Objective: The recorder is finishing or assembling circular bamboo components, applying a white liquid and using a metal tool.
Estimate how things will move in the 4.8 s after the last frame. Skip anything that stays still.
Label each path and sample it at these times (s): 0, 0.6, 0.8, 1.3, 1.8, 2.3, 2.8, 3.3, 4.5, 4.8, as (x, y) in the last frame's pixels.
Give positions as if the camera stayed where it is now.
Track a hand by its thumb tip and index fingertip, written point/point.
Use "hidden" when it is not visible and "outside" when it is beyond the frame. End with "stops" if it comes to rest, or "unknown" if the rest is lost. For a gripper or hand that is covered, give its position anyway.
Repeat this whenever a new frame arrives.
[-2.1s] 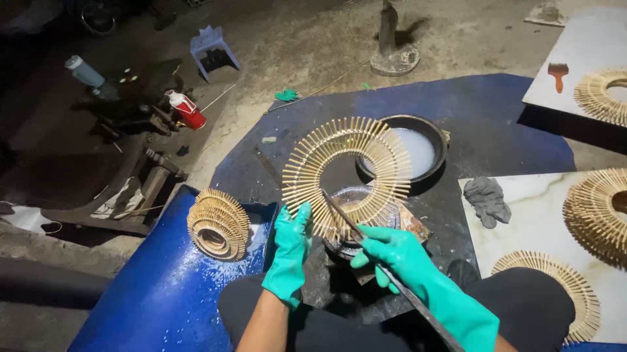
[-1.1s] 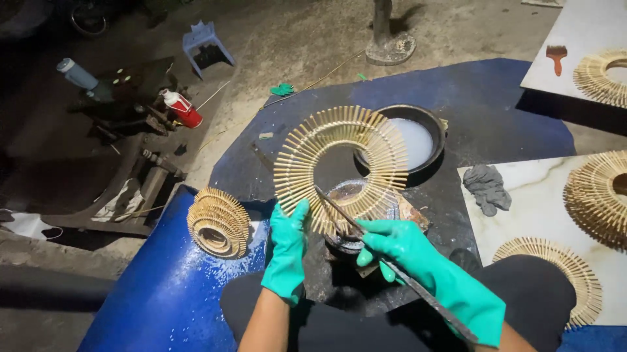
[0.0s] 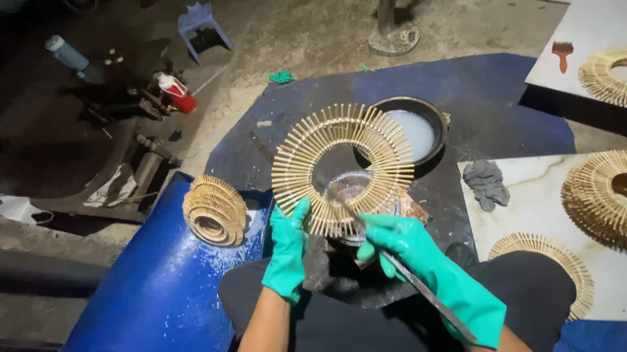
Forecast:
spoked bamboo ring: (343, 170) (341, 173) (330, 172) (356, 195) (356, 202) (357, 202) (359, 201) (353, 203) (367, 202) (361, 189)
long flat metal blade tool: (396, 262) (405, 261) (431, 246) (417, 203) (405, 193) (423, 210) hidden hidden hidden (400, 205)
round brown wooden mold disc: (355, 194) (355, 194) (355, 194) (355, 194) (355, 194) (355, 194) (355, 194) (355, 194) (367, 202) (359, 188)
left hand: (306, 201)/(295, 187) (302, 203)/(293, 190) (294, 203)/(286, 190) (333, 233)/(338, 212) (323, 218)/(315, 213) (321, 213)/(310, 206) (340, 192)/(335, 190) (345, 185)/(340, 188) (337, 200)/(337, 195) (336, 182)/(336, 172)
right hand: (369, 227)/(358, 220) (372, 232)/(363, 225) (401, 205)/(389, 197) (398, 191)/(401, 195) (387, 190)/(390, 193) (413, 199)/(420, 207) (402, 176)/(413, 182) (348, 182)/(357, 182) (377, 147)/(383, 157) (395, 144)/(403, 161)

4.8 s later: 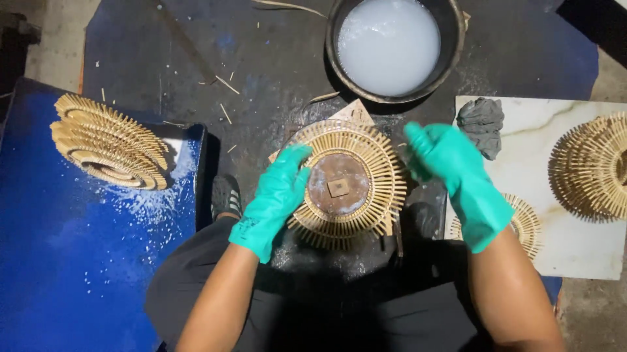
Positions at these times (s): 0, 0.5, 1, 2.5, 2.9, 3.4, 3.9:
spoked bamboo ring: (342, 184) (338, 187) (339, 184) (339, 184) (336, 197) (335, 198) (319, 200)
long flat metal blade tool: (398, 230) hidden hidden (393, 205) (398, 201) (410, 205) outside
round brown wooden mold disc: (339, 185) (341, 187) (341, 187) (338, 182) (335, 194) (333, 196) (350, 262)
left hand: (303, 168)/(304, 150) (328, 167)/(321, 146) (316, 162)/(315, 145) (334, 213)/(323, 174) (340, 267)/(342, 222) (327, 251)/(344, 226) (287, 234)/(291, 207)
right hand: (409, 125)/(411, 151) (345, 154)/(368, 164) (350, 141)/(369, 150) (388, 194)/(392, 205) (393, 199)/(393, 210) (398, 204)/(399, 214) (541, 227)/(529, 197)

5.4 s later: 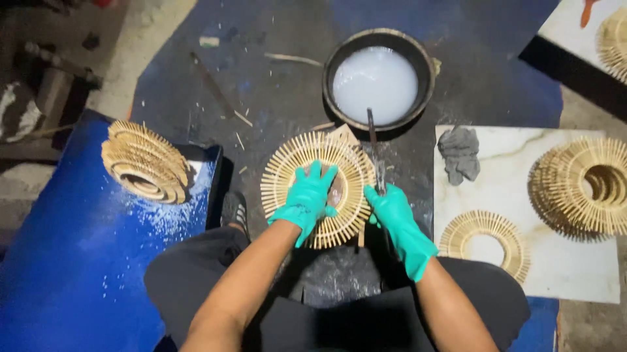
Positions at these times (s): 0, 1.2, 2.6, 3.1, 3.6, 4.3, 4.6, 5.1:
spoked bamboo ring: (318, 190) (302, 177) (310, 186) (313, 183) (315, 186) stops
long flat metal blade tool: (380, 184) (410, 171) (405, 215) (387, 268) (395, 264) (393, 258) (392, 260) (386, 247)
left hand: (331, 216)/(335, 168) (292, 181)/(296, 169) (322, 204)/(301, 163) (322, 207)/(307, 165) (311, 210)/(316, 167) (326, 210)/(322, 167) (326, 210)/(323, 167) (320, 211)/(326, 170)
right hand: (366, 189)/(368, 195) (395, 171)/(382, 168) (391, 195)/(385, 179) (347, 236)/(342, 221) (355, 236)/(353, 220) (391, 226)/(387, 219) (383, 231)/(379, 221) (382, 221)/(377, 214)

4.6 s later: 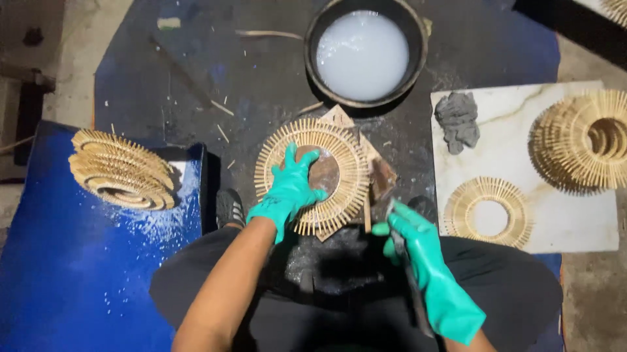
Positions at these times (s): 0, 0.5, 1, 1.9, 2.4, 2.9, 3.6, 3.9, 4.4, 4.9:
long flat metal blade tool: (401, 246) (394, 234) (393, 266) (387, 254) (390, 256) (390, 263) (392, 260) (390, 256) (390, 258) (389, 267)
left hand: (324, 199)/(315, 151) (318, 201)/(319, 155) (325, 193)/(314, 148) (330, 192)/(315, 145) (335, 183)/(309, 142) (328, 195)/(324, 151) (332, 193)/(320, 148) (330, 197)/(324, 151) (325, 199)/(327, 155) (321, 201)/(330, 158)
right hand: (389, 218)/(383, 205) (387, 208)/(380, 198) (388, 231)/(382, 218) (383, 222)/(374, 213) (386, 227)/(380, 214) (386, 230)/(379, 221) (391, 224)/(384, 212) (387, 219)/(379, 209) (388, 224)/(379, 217) (387, 231)/(377, 226)

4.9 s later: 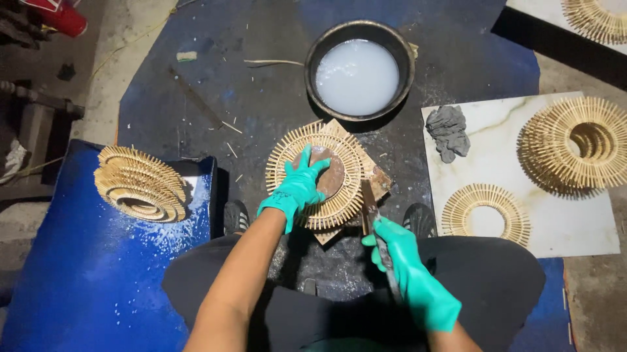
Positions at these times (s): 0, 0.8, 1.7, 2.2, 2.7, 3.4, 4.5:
long flat metal blade tool: (386, 256) (386, 257) (407, 247) (414, 224) (398, 218) (403, 234) (406, 241)
left hand: (322, 201)/(330, 162) (332, 200)/(319, 158) (318, 205)/(330, 169) (331, 192)/(315, 151) (327, 192)/(318, 151) (327, 199)/(323, 157) (323, 197)/(322, 157)
right hand: (382, 221)/(373, 220) (383, 224)/(375, 222) (408, 212)/(396, 217) (373, 208)/(365, 193) (359, 211)/(351, 198) (361, 214)/(353, 202) (362, 215)/(355, 201)

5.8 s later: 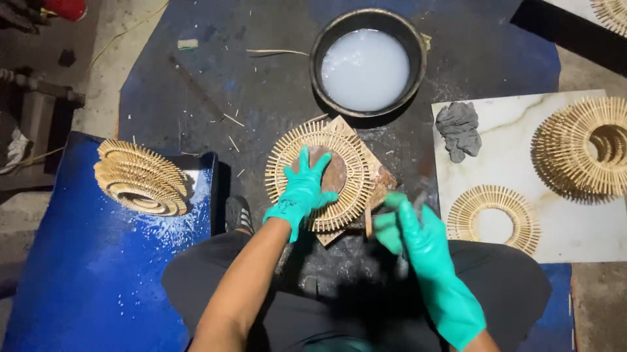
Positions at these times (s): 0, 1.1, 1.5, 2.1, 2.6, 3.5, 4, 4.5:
spoked bamboo ring: (320, 176) (318, 179) (319, 176) (322, 186) (322, 186) (328, 174) (327, 188) (316, 175)
long flat metal blade tool: (411, 235) (393, 249) (396, 238) (379, 199) (363, 187) stops
round brown wooden mold disc: (322, 173) (321, 176) (322, 173) (320, 182) (313, 177) (319, 168) (319, 168) (309, 168)
left hand: (335, 203)/(328, 156) (334, 205)/(330, 158) (337, 202)/(330, 155) (333, 185)/(324, 152) (320, 174)/(297, 152) (318, 149)/(316, 143) (303, 149)/(302, 148) (290, 156)/(283, 142)
right hand: (397, 210)/(385, 207) (387, 220)/(381, 215) (394, 212)/(389, 201) (383, 191)/(387, 175) (357, 164)/(375, 165) (331, 139)/(344, 140) (327, 148)/(341, 148) (364, 112)/(378, 131)

